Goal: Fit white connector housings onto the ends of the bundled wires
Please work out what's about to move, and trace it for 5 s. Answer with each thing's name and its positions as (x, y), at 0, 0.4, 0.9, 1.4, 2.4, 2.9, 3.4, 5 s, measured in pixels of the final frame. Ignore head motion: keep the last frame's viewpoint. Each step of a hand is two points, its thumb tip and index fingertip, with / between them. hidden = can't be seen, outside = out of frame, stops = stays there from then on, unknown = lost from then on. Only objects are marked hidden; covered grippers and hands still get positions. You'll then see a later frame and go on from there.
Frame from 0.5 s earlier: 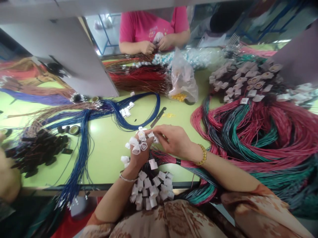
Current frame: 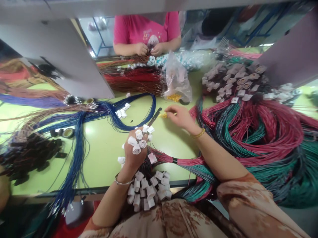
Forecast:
right hand: (167, 115)/(164, 115) (174, 116)/(171, 117) (163, 115)/(163, 113) (155, 131)/(151, 134) (153, 135)/(150, 137) (162, 121)/(158, 121) (171, 117)/(172, 118) (152, 133)/(148, 137)

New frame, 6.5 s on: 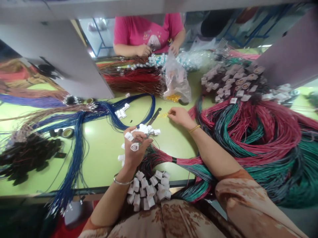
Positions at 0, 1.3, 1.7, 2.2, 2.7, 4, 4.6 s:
red, green and grey wire bundle with white connectors: (156, 156) (154, 159) (155, 159) (151, 163) (154, 157) (152, 158) (148, 165)
left hand: (150, 139)/(137, 130) (148, 138)/(147, 132) (150, 139)/(147, 135) (142, 135)/(143, 133) (153, 142)/(138, 135) (145, 136)/(144, 136) (143, 135)/(139, 136)
right hand: (170, 116)/(169, 116) (153, 131)/(150, 135) (153, 134)/(152, 139) (147, 142)/(138, 139) (168, 115)/(168, 117) (150, 135)/(145, 139) (145, 148)/(137, 144)

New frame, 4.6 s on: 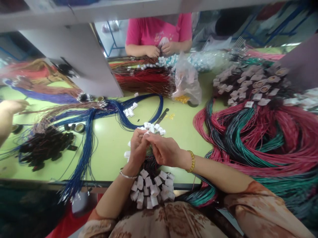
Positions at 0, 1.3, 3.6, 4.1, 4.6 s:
red, green and grey wire bundle with white connectors: (154, 164) (157, 138) (246, 125) stops
green, grey and red wire bundle with white connectors: hidden hidden (244, 190) outside (200, 175)
left hand: (151, 134)/(146, 135) (123, 187)/(130, 173) (158, 165)/(157, 157) (189, 196)/(191, 186) (118, 158)/(160, 164)
right hand: (151, 147)/(143, 142) (170, 190)/(156, 164) (237, 208)/(240, 203) outside (277, 136)/(270, 148)

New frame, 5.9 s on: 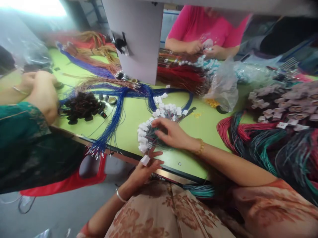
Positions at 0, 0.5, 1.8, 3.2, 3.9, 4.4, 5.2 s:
green, grey and red wire bundle with white connectors: (161, 136) (164, 133) (176, 139) (169, 142) (169, 143) (167, 140) (169, 136)
left hand: (159, 161)/(161, 153) (153, 139)/(158, 138) (167, 132)/(163, 122) (169, 140)/(163, 133) (168, 137)/(161, 131) (166, 135)/(159, 130) (160, 134)/(160, 123)
right hand: (156, 133)/(152, 129) (158, 152)/(150, 142) (208, 115)/(205, 113) (176, 134)/(173, 135) (174, 136)/(171, 138) (167, 140)/(161, 136) (169, 142)/(166, 140)

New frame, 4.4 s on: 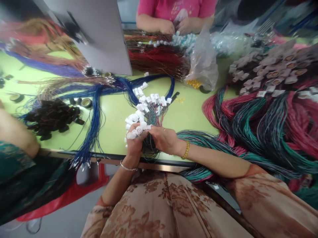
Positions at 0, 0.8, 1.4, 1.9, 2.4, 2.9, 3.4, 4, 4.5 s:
green, grey and red wire bundle with white connectors: (152, 136) (152, 131) (160, 133) (157, 136) (157, 137) (152, 140) (152, 141) (151, 139) (151, 132)
left hand: (149, 131)/(142, 127) (140, 132)/(141, 119) (155, 137)/(153, 129) (150, 134)/(149, 129) (150, 134)/(148, 130) (148, 136)/(148, 132) (148, 135)/(148, 132) (148, 132)/(145, 131) (148, 131)/(145, 130)
right hand: (153, 135)/(146, 132) (153, 137)/(150, 136) (185, 102)/(184, 104) (186, 100)/(188, 102) (165, 115)/(165, 114) (153, 131)/(148, 133) (153, 132)/(151, 135) (151, 141)/(145, 139) (159, 141)/(155, 140)

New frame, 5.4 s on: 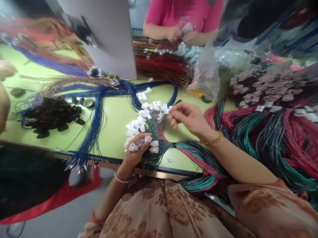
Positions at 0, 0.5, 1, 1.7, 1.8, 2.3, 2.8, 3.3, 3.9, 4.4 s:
left hand: (149, 141)/(150, 136) (147, 141)/(148, 138) (148, 141)/(148, 138) (149, 142)/(147, 133) (149, 143)/(146, 135) (150, 144)/(147, 139) (145, 140)/(144, 135) (143, 137)/(142, 137) (144, 137)/(142, 137) (147, 137)/(144, 139)
right hand: (171, 112)/(172, 113) (154, 136)/(149, 139) (154, 141)/(145, 142) (183, 112)/(182, 111) (184, 112)/(183, 111) (175, 107)/(175, 106) (147, 132)/(146, 133) (148, 135)/(144, 138) (146, 137)/(147, 136) (150, 137)/(146, 136)

